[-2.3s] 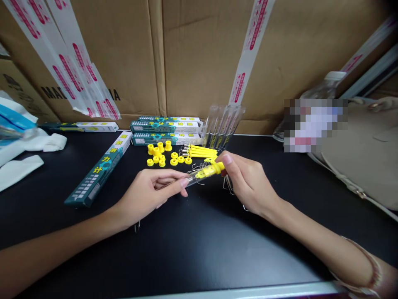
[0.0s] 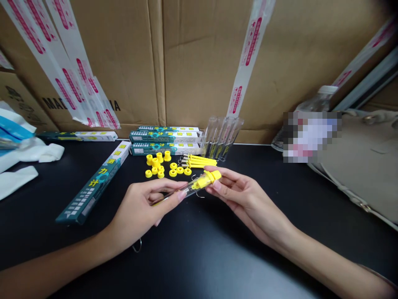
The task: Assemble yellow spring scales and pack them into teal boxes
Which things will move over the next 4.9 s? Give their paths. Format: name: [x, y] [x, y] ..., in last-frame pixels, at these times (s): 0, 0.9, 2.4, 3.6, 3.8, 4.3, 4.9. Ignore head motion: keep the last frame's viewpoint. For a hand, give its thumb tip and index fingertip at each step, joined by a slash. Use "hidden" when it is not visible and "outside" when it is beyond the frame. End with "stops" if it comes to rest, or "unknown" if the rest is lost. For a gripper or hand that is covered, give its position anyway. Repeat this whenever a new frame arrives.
right hand: [211, 183]/[205, 167] [210, 184]/[208, 168] [210, 185]/[208, 161] [212, 181]/[208, 176] [212, 181]/[211, 179] [213, 181]/[211, 178] [213, 182]/[214, 181]

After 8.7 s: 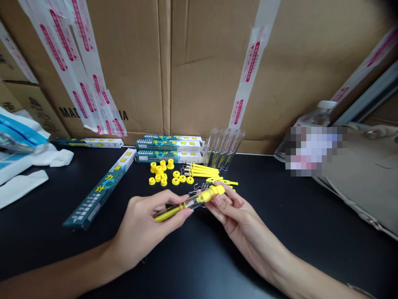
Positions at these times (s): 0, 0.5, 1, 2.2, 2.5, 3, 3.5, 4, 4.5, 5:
left hand: [188, 210]/[184, 209] [187, 210]/[184, 208] [188, 210]/[185, 208] [189, 208]/[187, 203] [192, 205]/[189, 199] [191, 208]/[193, 195] [189, 210]/[189, 200] [189, 212]/[190, 198] [190, 207]/[189, 200] [189, 212]/[189, 195]
right hand: [214, 194]/[216, 186] [214, 194]/[215, 189] [214, 194]/[215, 188] [215, 194]/[216, 184] [217, 190]/[211, 176] [218, 189]/[213, 180] [215, 192]/[209, 184] [214, 193]/[209, 184] [215, 189]/[212, 172] [214, 192]/[212, 174]

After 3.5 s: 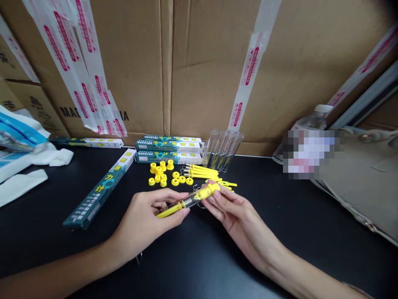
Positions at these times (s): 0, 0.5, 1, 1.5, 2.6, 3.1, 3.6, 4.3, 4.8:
yellow spring scale with clear tube and hook: [178, 206] [178, 207] [178, 205] [177, 207] [180, 210] [181, 214] [182, 210] stops
left hand: [188, 210]/[189, 201] [188, 212]/[189, 199] [189, 207]/[188, 200] [188, 212]/[188, 195] [193, 214]/[188, 208] [193, 216]/[188, 212] [194, 214]/[190, 208] stops
right hand: [214, 193]/[209, 185] [213, 194]/[208, 185] [214, 190]/[212, 173] [213, 193]/[212, 175] [217, 191]/[217, 172] [221, 189]/[216, 171] [217, 190]/[216, 190] [216, 189]/[218, 187] [215, 189]/[215, 183]

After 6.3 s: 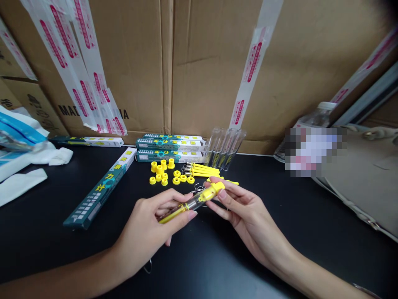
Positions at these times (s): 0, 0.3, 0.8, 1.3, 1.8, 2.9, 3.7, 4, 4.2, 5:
yellow spring scale with clear tube and hook: [183, 208] [182, 209] [174, 199] [171, 196] [174, 203] [160, 230] [160, 233] [159, 234] [156, 238] [155, 247]
U-shaped metal wire handle: hidden hidden [255, 226] [254, 226] [262, 225] [212, 204] [214, 210] [212, 212] [208, 218] [210, 226]
left hand: [196, 212]/[191, 208] [197, 213]/[191, 207] [187, 191]/[186, 185] [187, 192]/[183, 176] [194, 200]/[193, 187] [197, 207]/[186, 213] [199, 218]/[184, 220] [202, 221]/[183, 217] [202, 220]/[181, 220] [200, 236]/[182, 242]
right hand: [218, 190]/[213, 179] [218, 190]/[212, 181] [233, 168]/[229, 159] [243, 212]/[249, 210] [254, 211]/[246, 204] [206, 195]/[206, 197] [214, 203]/[199, 197] [214, 207]/[197, 195] [211, 212]/[197, 200] [216, 214]/[203, 224]

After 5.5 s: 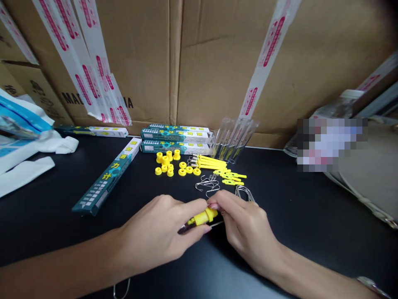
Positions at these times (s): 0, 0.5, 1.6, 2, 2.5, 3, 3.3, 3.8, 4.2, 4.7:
yellow spring scale with clear tube and hook: [164, 236] [167, 232] [163, 237] [165, 234] [170, 207] [170, 208] [163, 207] [162, 207] [169, 203] [164, 207]
U-shaped metal wire handle: [220, 218] [223, 217] [218, 212] [217, 212] [219, 213] [221, 215] [224, 222] [221, 210] [224, 200] [218, 207]
left hand: [208, 228]/[198, 230] [198, 221]/[199, 220] [196, 232]/[198, 229] [193, 228]/[200, 224] [204, 214]/[190, 215] [209, 217]/[188, 217] [206, 215]/[193, 215] [202, 211]/[189, 215] [199, 215]/[192, 204] [196, 210]/[182, 210]
right hand: [224, 206]/[211, 214] [227, 207]/[211, 213] [220, 205]/[210, 216] [219, 208]/[207, 215] [213, 198]/[208, 208] [210, 189]/[211, 214] [204, 213]/[208, 220] [205, 210]/[205, 213] [216, 190]/[213, 200] [218, 201]/[207, 201]

